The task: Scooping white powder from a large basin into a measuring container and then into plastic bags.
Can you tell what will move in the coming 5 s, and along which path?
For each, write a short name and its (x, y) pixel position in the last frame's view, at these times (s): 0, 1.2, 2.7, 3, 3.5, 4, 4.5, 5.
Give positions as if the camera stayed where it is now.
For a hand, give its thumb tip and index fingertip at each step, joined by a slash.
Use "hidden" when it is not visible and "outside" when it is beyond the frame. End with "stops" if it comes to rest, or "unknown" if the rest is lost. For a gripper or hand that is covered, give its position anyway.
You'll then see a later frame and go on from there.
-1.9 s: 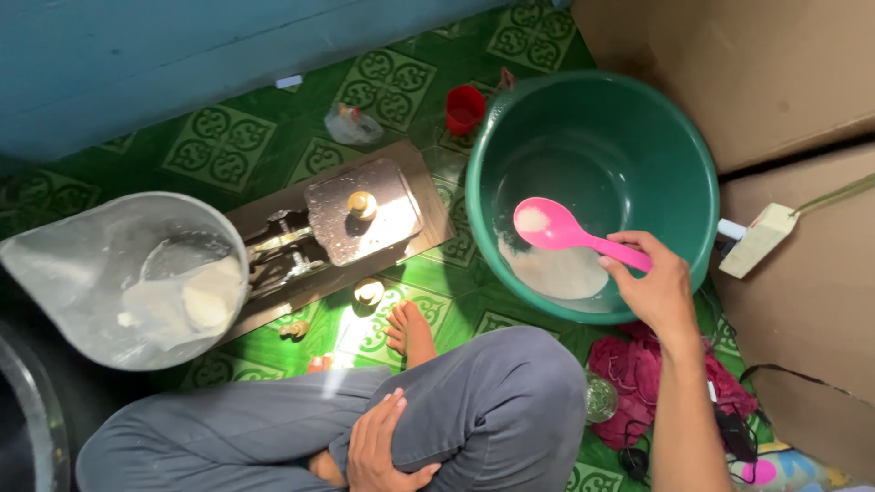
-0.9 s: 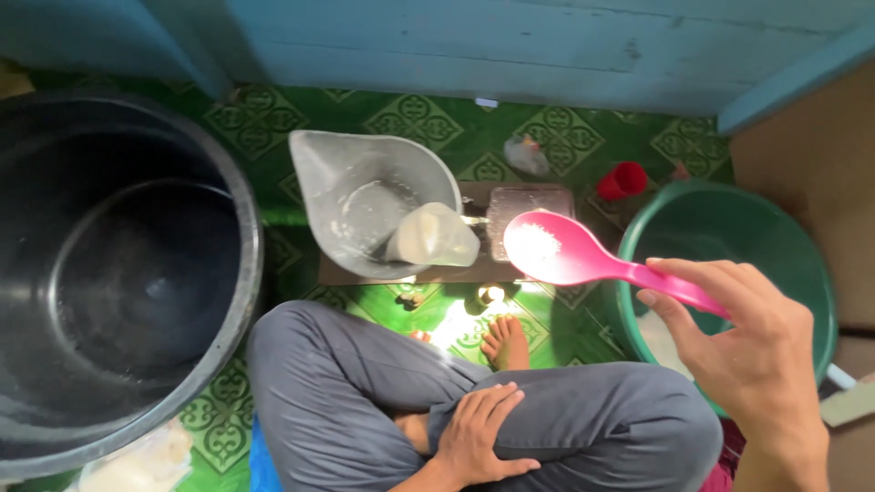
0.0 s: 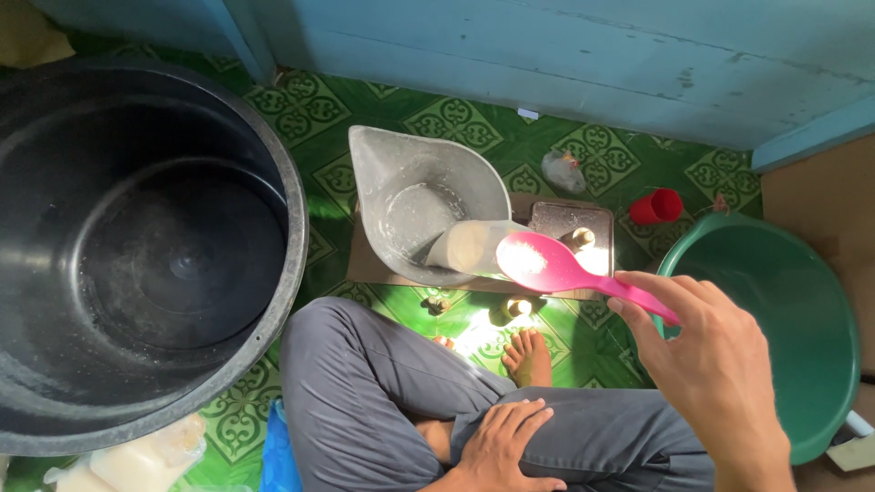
pink plastic spoon: (566, 272) (514, 247) (790, 349) (763, 363) (729, 370) (720, 373) (746, 383) (745, 388)
left hand: (561, 484)/(549, 409) (556, 478)/(547, 405) (589, 481)/(574, 410) (589, 486)/(574, 412) outside/(568, 418) outside/(573, 418) (579, 489)/(560, 415) (563, 477)/(552, 412)
right hand: (624, 308)/(625, 277) (555, 275)/(545, 255) (829, 398)/(828, 384) (801, 407)/(791, 389) (772, 405)/(757, 389) (768, 414)/(751, 393) (794, 430)/(776, 411) (763, 434)/(764, 422)

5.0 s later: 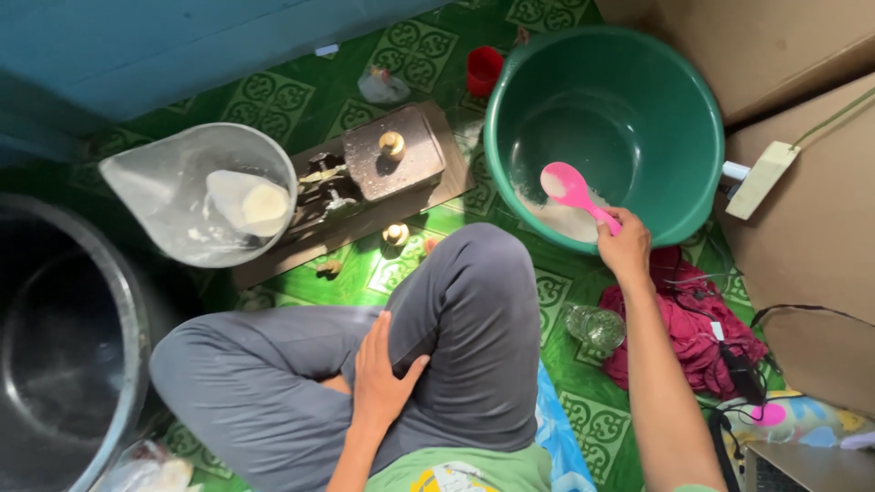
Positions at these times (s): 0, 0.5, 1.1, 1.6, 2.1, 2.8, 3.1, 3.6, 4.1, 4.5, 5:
pink plastic spoon: (577, 194) (563, 202) (578, 191) (574, 193) (571, 204) (581, 186) (583, 181) (566, 146) (325, 188) (210, 210) (183, 202)
large green plastic basin: (603, 139) (603, 139) (603, 139) (591, 146) (594, 147) (584, 149) stops
left hand: (424, 359)/(385, 316) (441, 343)/(409, 301) (519, 249)/(532, 212) (524, 249)/(527, 219) (519, 240)/(526, 219) (524, 233)/(520, 213) (514, 233)/(510, 211) (479, 293)/(473, 248) (304, 378)/(290, 356) (271, 395)/(227, 380) (270, 392)/(228, 378)
right hand: (605, 225)/(606, 213) (590, 231)/(590, 217) (598, 224)/(601, 210) (595, 225)/(598, 210) (591, 234)/(595, 219) (603, 216)/(607, 208) (607, 209)/(612, 199) (618, 172)/(621, 143) (384, 195)/(371, 163) (259, 210)/(238, 188) (227, 203)/(205, 183)

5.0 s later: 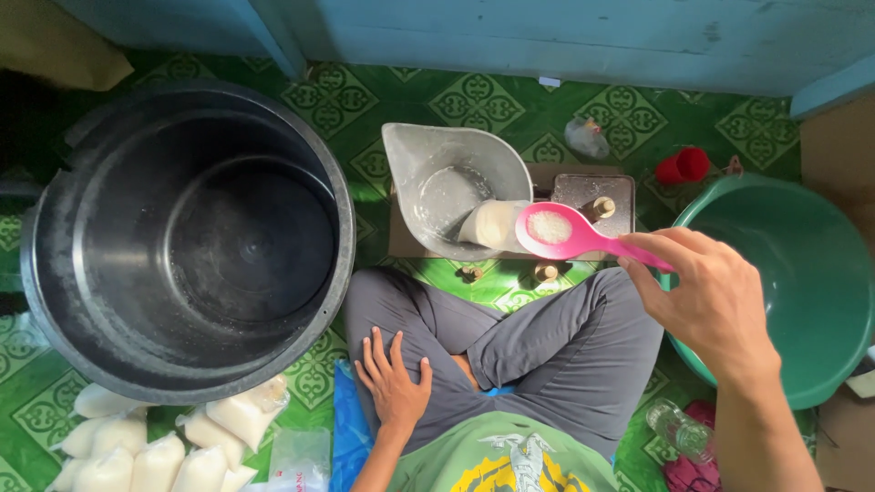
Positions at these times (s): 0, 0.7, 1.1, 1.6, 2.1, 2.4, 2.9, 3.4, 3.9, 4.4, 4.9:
pink plastic spoon: (585, 238) (563, 231) (553, 233) (537, 233) (528, 231) (548, 229) (711, 223) (788, 289) (724, 336) stops
left hand: (424, 364)/(397, 335) (423, 360)/(396, 333) (422, 360)/(396, 332) (421, 360)/(395, 332) (422, 360)/(395, 332) (423, 360)/(396, 333) (426, 361)/(401, 332) (438, 351)/(418, 326) (442, 344)/(426, 320) stops
right hand: (635, 263)/(627, 240) (605, 246)/(596, 229) (589, 245)/(587, 232) (574, 252)/(568, 234) (574, 256)/(560, 239) (592, 254)/(582, 243) (746, 275)/(774, 245) (812, 333)/(819, 320) (755, 371)/(746, 358) stops

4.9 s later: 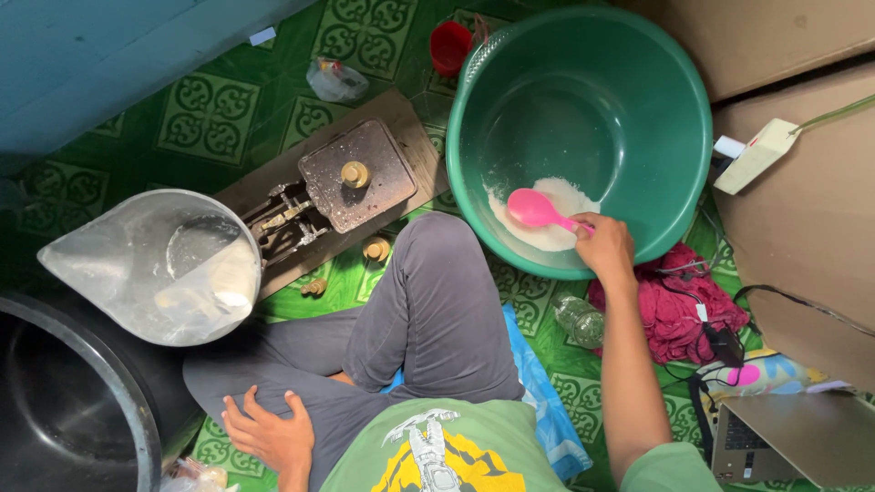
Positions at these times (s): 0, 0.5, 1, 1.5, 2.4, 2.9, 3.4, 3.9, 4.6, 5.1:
pink plastic spoon: (545, 213) (549, 197) (554, 193) (551, 167) (582, 167) (577, 172) (567, 165) (553, 194) (563, 150) (569, 150)
large green plastic basin: (578, 142) (578, 142) (578, 142) (578, 142) (578, 142) (570, 139) (572, 132) (597, 150) (596, 155) (599, 157)
left hand: (288, 397)/(253, 392) (287, 399)/(252, 393) (289, 399)/(252, 394) (288, 399)/(252, 394) (312, 388)/(299, 375) (489, 207)/(460, 159) (468, 192)/(439, 150) (474, 193)/(460, 153) stops
right hand: (584, 232)/(574, 220) (572, 233)/(571, 218) (573, 241)/(575, 225) (570, 211)/(570, 196) (595, 212)/(598, 195) (585, 219)/(589, 205) (574, 212)/(577, 196) (557, 238)/(560, 225) (571, 212)/(572, 179) (573, 212)/(573, 181)

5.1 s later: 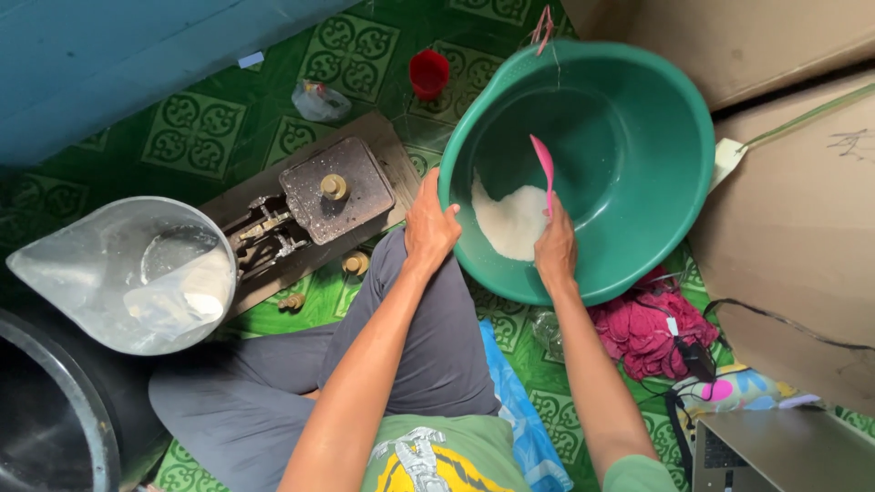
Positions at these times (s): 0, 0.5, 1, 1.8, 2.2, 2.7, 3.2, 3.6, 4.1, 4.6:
pink plastic spoon: (547, 165) (548, 153) (525, 142) (508, 173) (602, 110) (600, 109) (603, 99) (600, 99) (555, 133) (640, 125)
right hand: (551, 225)/(551, 195) (558, 214)/(554, 183) (547, 186)/(538, 162) (548, 207)/(529, 188) (637, 140)/(623, 124) (633, 136)/(620, 120) (641, 130)/(627, 110) (639, 130)/(623, 110) (607, 161)/(583, 142) (659, 168)/(659, 148)

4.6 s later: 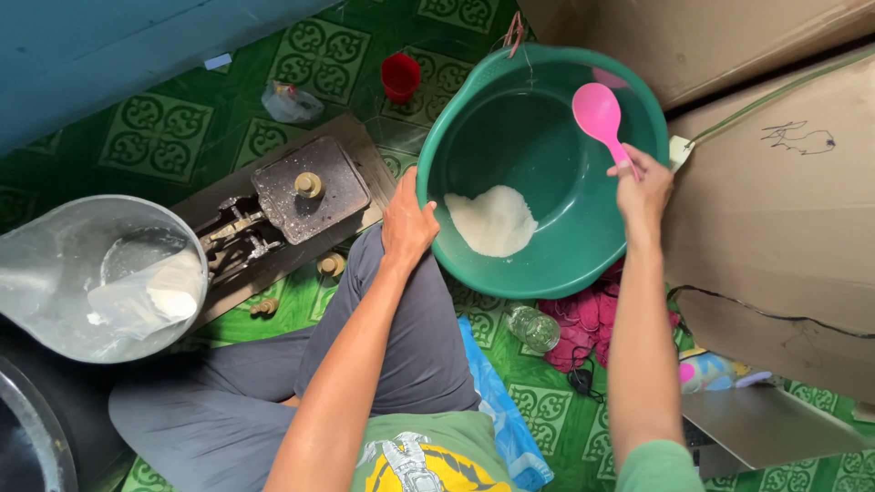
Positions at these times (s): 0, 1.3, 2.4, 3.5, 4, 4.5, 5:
pink plastic spoon: (604, 127) (592, 151) (548, 190) (525, 197) (580, 193) (525, 226) (524, 229)
right hand: (623, 167)/(622, 148) (608, 199)/(606, 168) (575, 224)/(564, 203) (562, 225)/(545, 210) (587, 241)/(590, 217) (534, 265)/(532, 247) (533, 269)/(533, 251)

